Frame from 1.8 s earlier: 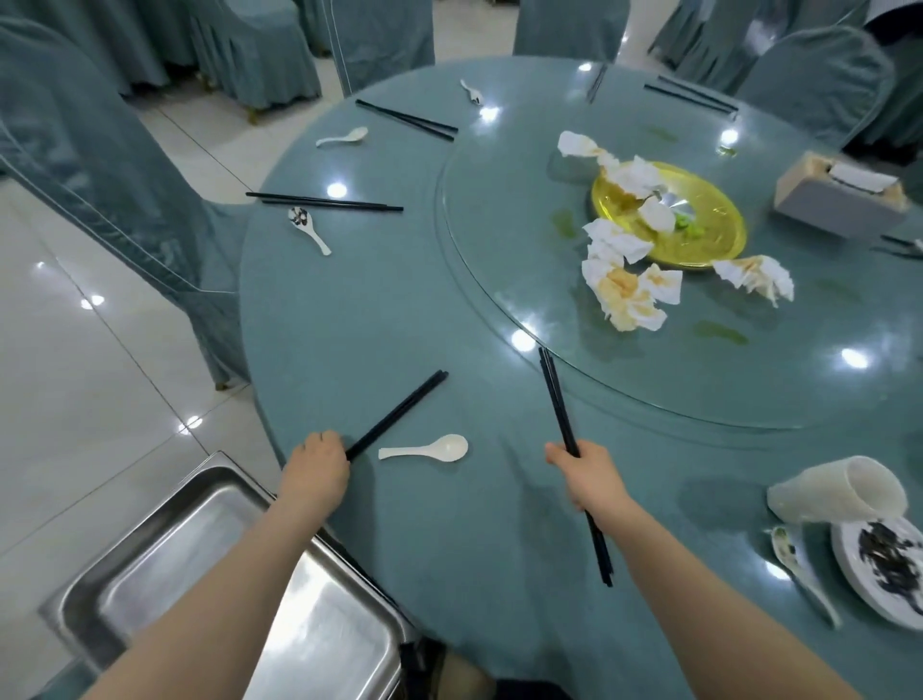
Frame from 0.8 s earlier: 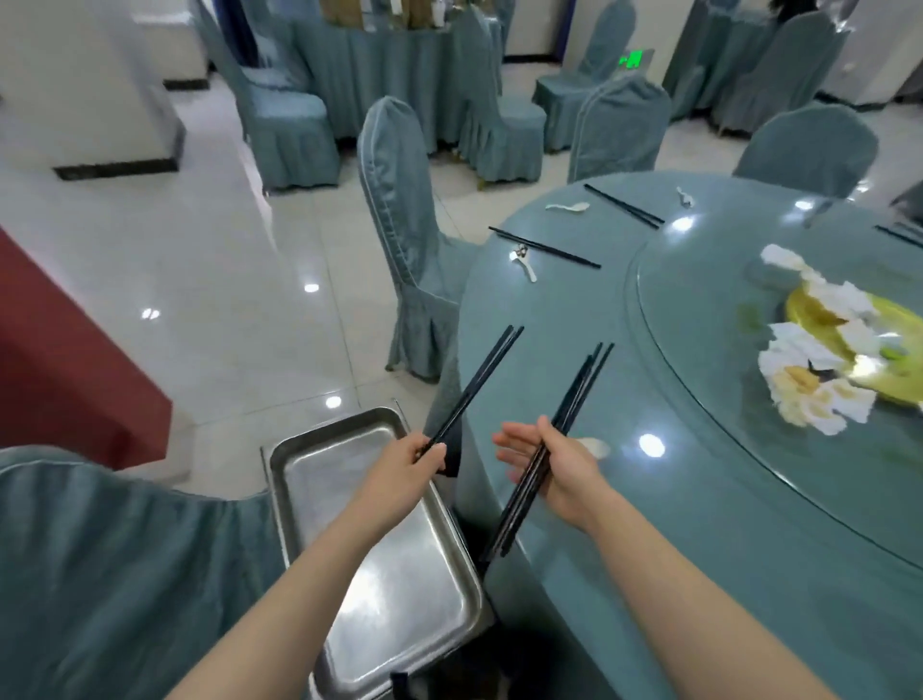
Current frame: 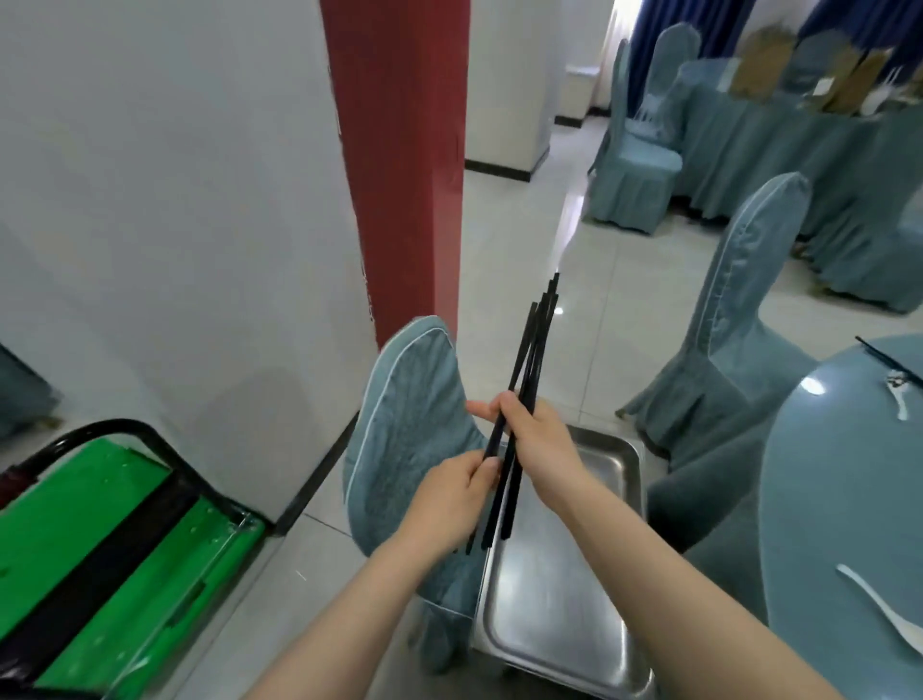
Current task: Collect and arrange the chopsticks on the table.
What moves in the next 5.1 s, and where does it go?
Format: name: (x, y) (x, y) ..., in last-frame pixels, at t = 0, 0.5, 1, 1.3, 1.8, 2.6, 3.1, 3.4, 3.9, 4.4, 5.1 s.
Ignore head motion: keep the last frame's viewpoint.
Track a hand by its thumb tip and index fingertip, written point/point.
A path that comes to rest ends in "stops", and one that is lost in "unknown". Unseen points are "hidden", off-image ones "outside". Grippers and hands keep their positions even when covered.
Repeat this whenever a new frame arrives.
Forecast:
bundle of black chopsticks: (519, 411) (245, 398) (287, 328) (333, 298) (384, 219) (504, 174) (559, 152) (624, 153) (756, 151) (865, 167) outside
pair of black chopsticks: (894, 364) (894, 364) (894, 364) (894, 364) (894, 364) (894, 364) (894, 364) (894, 364) (894, 364) (894, 364) outside
left hand: (494, 453)/(497, 485) (250, 447)/(239, 447) (266, 367)/(257, 373) (318, 328)/(298, 330) (381, 233)/(365, 236) (504, 185)/(506, 187) (567, 156)/(571, 167) (631, 157)/(630, 168) (762, 160)/(761, 165) (869, 178)/(867, 181) outside
right hand: (500, 391)/(484, 410) (239, 371)/(227, 374) (342, 259)/(325, 267) (383, 246)/(366, 253) (462, 216)/(455, 216) (588, 228)/(579, 229) (643, 245)/(640, 246) (714, 261)/(711, 257) (816, 304)/(820, 299) (911, 345)/(916, 349) outside

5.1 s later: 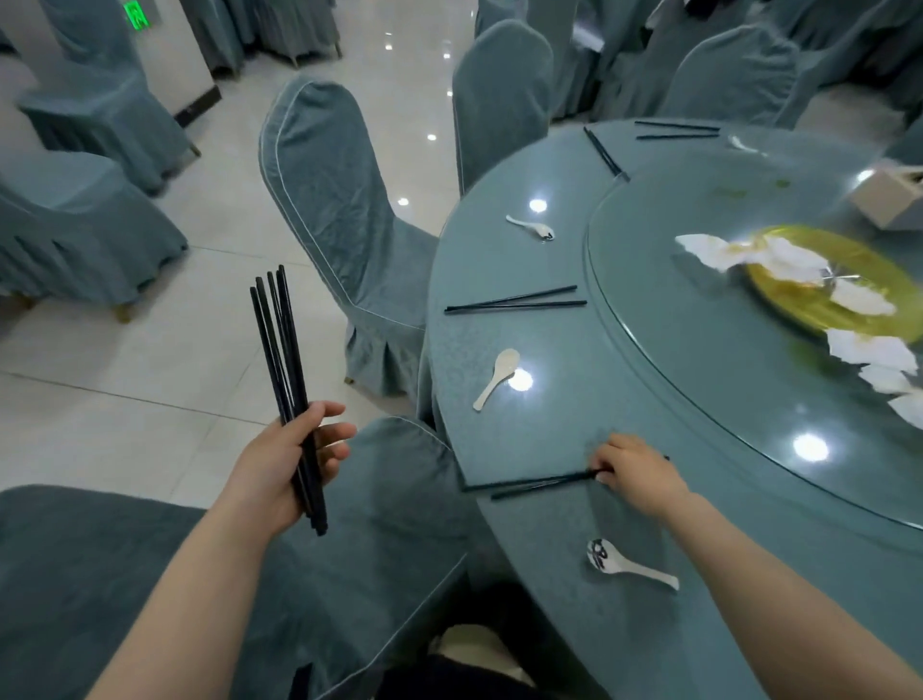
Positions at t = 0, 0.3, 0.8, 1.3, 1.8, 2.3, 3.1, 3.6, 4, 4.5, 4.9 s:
bundle of black chopsticks: (294, 401) (321, 370) (296, 347) (285, 368) (128, 405) outside hidden outside outside outside outside
pair of black chopsticks: (565, 476) (535, 435) (517, 304) (508, 306) (383, 251) outside outside hidden hidden hidden hidden
pair of black chopsticks: (516, 302) (516, 302) (516, 302) (503, 312) (382, 256) outside outside hidden hidden hidden hidden
left hand: (322, 402)/(342, 410) (347, 371)/(363, 377) (321, 346)/(337, 350) (310, 364)/(326, 366) (172, 391)/(190, 388) outside outside outside outside outside outside/(2, 94)
right hand: (600, 472)/(597, 464) (568, 427)/(568, 427) (534, 308)/(533, 308) (522, 309)/(528, 306) (401, 270)/(414, 280) outside outside outside outside outside outside

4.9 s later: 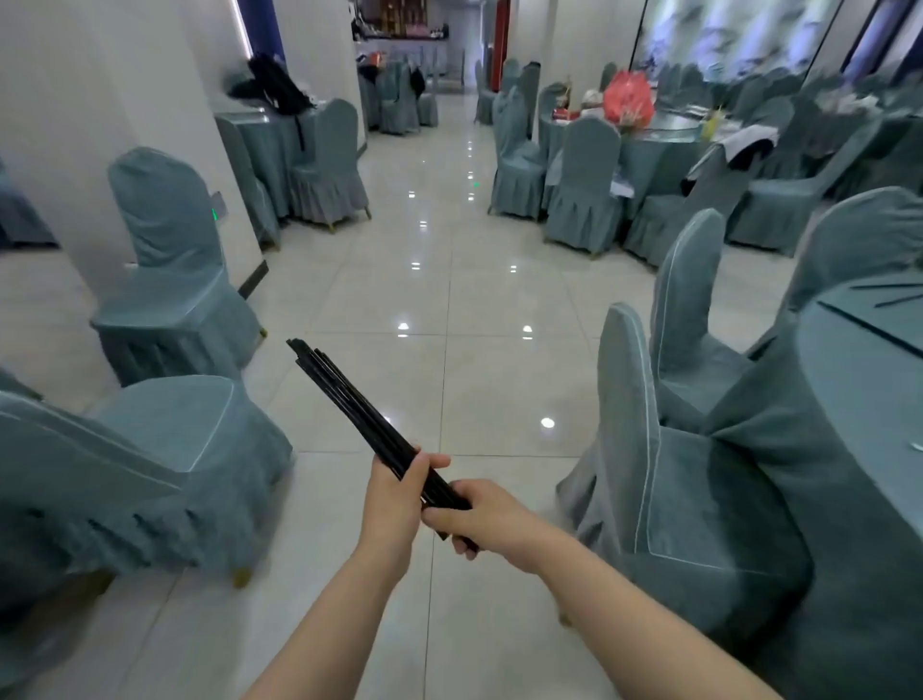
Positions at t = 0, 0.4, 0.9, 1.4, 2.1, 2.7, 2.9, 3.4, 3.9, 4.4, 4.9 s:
bundle of black chopsticks: (384, 440) (422, 314) (479, 241) (555, 209) (682, 185) (759, 210) (777, 222) (774, 223) (736, 190) (715, 164) (760, 176)
pair of black chopsticks: (871, 328) (871, 328) (871, 328) (871, 328) (871, 328) (871, 328) (871, 328) (844, 328) (822, 267) (800, 228) (861, 256)
left hand: (429, 457)/(427, 453) (466, 336)/(461, 330) (476, 215)/(473, 227) (553, 185)/(551, 192) (692, 170)/(683, 170) (774, 197)/(766, 195) (790, 209)/(786, 207) (786, 213)/(784, 210) (750, 179)/(744, 174) (725, 153)/(721, 150) (771, 167)/(767, 164)
right hand: (426, 518)/(431, 522) (467, 373)/(463, 375) (526, 264)/(530, 265) (618, 219)/(594, 220) (740, 229)/(734, 230) (810, 301)/(811, 298) (845, 322)/(858, 330) (865, 335)/(873, 341) (812, 283)/(811, 286) (787, 237)/(791, 244) (840, 267)/(843, 275)

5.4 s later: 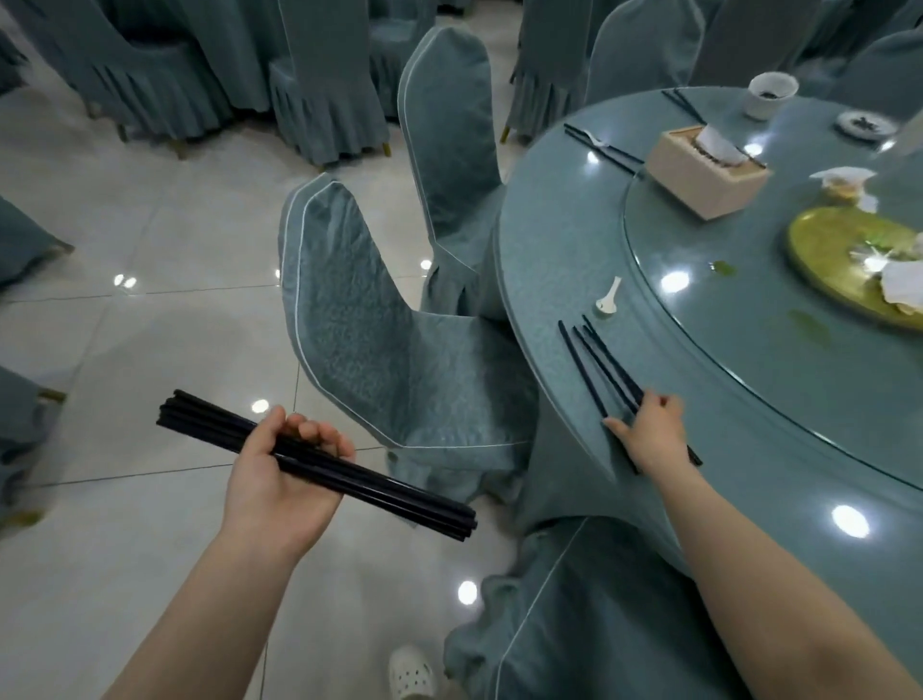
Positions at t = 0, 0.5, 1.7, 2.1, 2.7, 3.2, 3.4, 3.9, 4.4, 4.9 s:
bundle of black chopsticks: (317, 465) (341, 448) (209, 439) (45, 366) (76, 223) (119, 103) (167, 67) (300, 20) outside (463, 2)
pair of black chopsticks: (617, 375) (600, 391) (388, 284) (45, 297) hidden hidden hidden hidden hidden hidden
pair of black chopsticks: (617, 393) (591, 395) (378, 303) (34, 322) hidden hidden hidden hidden hidden hidden
left hand: (285, 402)/(290, 428) (315, 390)/(322, 413) (173, 383)/(168, 399) (14, 310)/(36, 303) (43, 173)/(70, 182) (116, 87)/(110, 82) (165, 43)/(157, 38) outside outside outside
right hand: (606, 416)/(644, 403) (629, 430)/(649, 423) (413, 358)/(430, 364) (96, 350)/(123, 365) (97, 213)/(138, 236) (179, 95)/(187, 121) (234, 74)/(214, 86) (384, 49)/(371, 54) (470, 65)/(466, 65) (528, 124)/(528, 120)

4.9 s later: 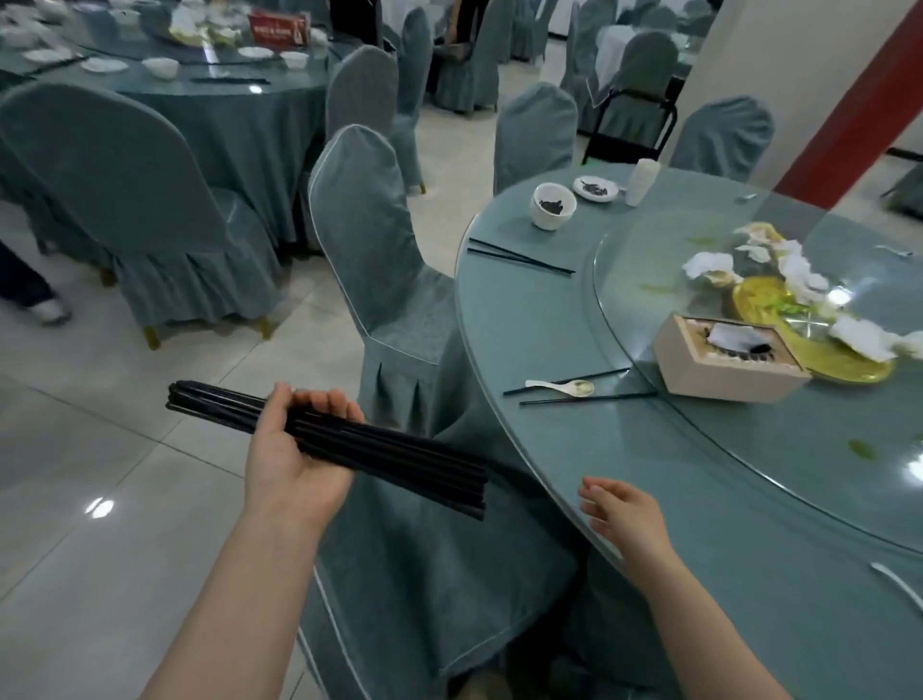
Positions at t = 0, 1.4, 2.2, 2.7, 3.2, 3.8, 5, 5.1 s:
bundle of black chopsticks: (329, 440) (429, 393) (379, 393) (124, 574) outside outside (269, 141) (291, 142)
pair of black chopsticks: (580, 390) (560, 405) (456, 327) (91, 502) outside hidden hidden hidden
left hand: (285, 378)/(300, 402) (398, 355)/(414, 359) (328, 353)/(344, 350) (41, 506)/(65, 488) outside outside (272, 105)/(263, 105) (299, 109)/(291, 108)
right hand: (591, 491)/(582, 485) (597, 411)/(600, 407) (504, 366)/(516, 368) (212, 511)/(225, 523) outside (12, 425)/(5, 445) (397, 224)/(390, 226) (421, 232)/(414, 233)

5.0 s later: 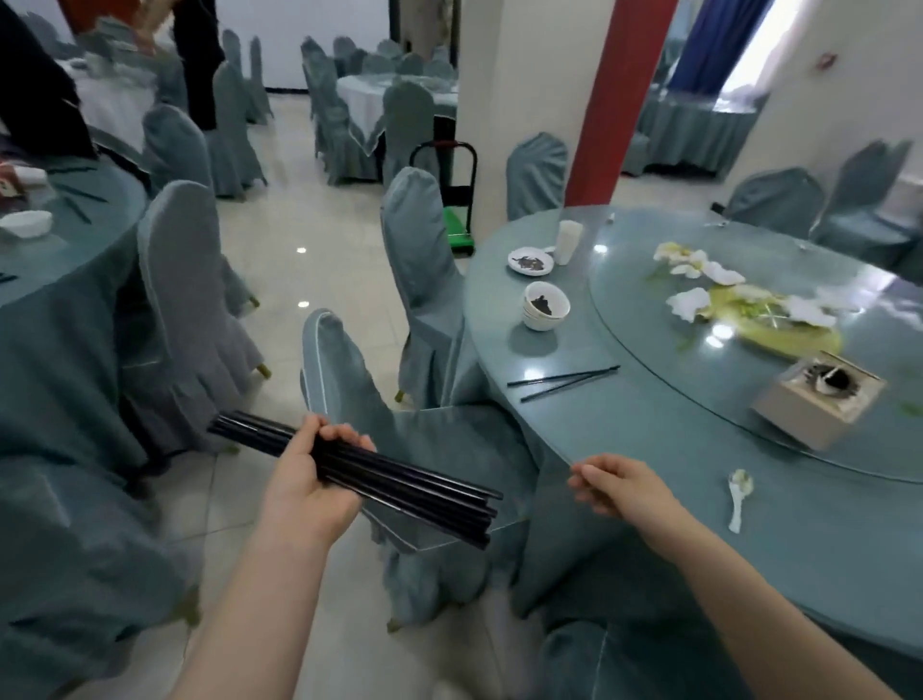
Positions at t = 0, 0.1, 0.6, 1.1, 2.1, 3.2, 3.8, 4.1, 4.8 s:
bundle of black chopsticks: (358, 471) (371, 443) (422, 344) (451, 341) (478, 346) (448, 333) (520, 283) (529, 274) (525, 295)
pair of black chopsticks: (564, 381) (564, 381) (564, 381) (554, 377) (507, 299) hidden hidden hidden hidden
left hand: (316, 408)/(322, 424) (341, 384)/(346, 394) (403, 312)/(411, 307) (435, 313)/(443, 307) (474, 315)/(484, 309) (452, 313)/(455, 312) (454, 246)/(467, 250) (480, 242)/(491, 260) (468, 281)/(468, 283)
right hand: (583, 469)/(571, 475) (591, 453)/(579, 458) (604, 388)/(594, 369) (593, 390)/(597, 390) (544, 336)/(531, 332) (470, 373)/(478, 345) (557, 294)/(550, 290) (559, 280)/(553, 277) (549, 298)/(543, 291)

